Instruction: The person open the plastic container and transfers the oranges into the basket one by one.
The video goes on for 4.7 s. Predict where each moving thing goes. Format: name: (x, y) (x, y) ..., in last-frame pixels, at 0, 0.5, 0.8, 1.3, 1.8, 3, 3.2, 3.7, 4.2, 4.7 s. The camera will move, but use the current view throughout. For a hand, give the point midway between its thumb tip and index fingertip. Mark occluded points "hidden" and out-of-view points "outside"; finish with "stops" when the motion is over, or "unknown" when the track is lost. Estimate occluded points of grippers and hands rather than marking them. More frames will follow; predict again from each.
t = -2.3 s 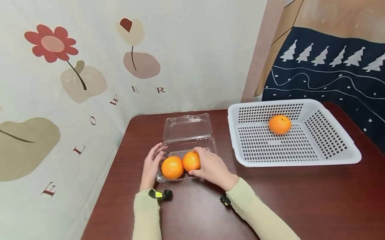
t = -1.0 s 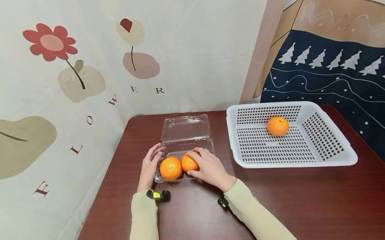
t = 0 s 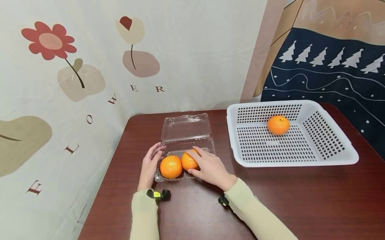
orange: (191, 161) (191, 162) (191, 162) (191, 161) (192, 159) (195, 150) (196, 150) (194, 151) (199, 146) (206, 141)
right hand: (182, 162) (182, 162) (182, 162) (183, 162) (183, 159) (188, 151) (190, 151) (188, 155) (194, 148) (201, 144)

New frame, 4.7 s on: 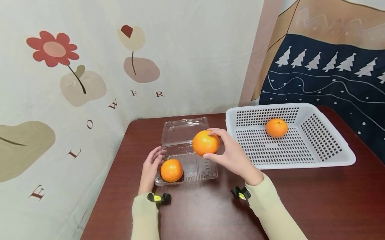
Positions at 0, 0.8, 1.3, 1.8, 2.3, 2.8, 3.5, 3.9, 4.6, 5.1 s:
orange: (206, 144) (219, 136) (227, 133) (235, 129) (244, 125) (245, 125) (248, 124) (248, 124) (250, 123) (250, 120)
right hand: (201, 147) (214, 138) (224, 133) (231, 129) (240, 123) (242, 123) (243, 122) (242, 123) (243, 121) (243, 118)

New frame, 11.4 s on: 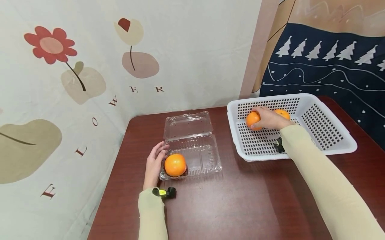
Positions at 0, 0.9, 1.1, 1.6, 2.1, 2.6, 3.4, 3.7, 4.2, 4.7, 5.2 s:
right hand: (247, 119) (247, 118) (248, 118) (248, 118) (249, 118) (248, 118) (249, 116) (249, 115) (247, 114) (246, 114) (239, 113)

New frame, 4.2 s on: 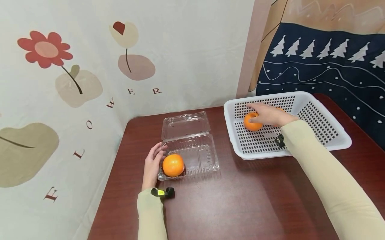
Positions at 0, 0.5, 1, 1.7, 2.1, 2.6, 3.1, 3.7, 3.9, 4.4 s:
right hand: (243, 113) (242, 113) (236, 113) (228, 114) (221, 117) (215, 121) (209, 125) (204, 130) (201, 132) (190, 139)

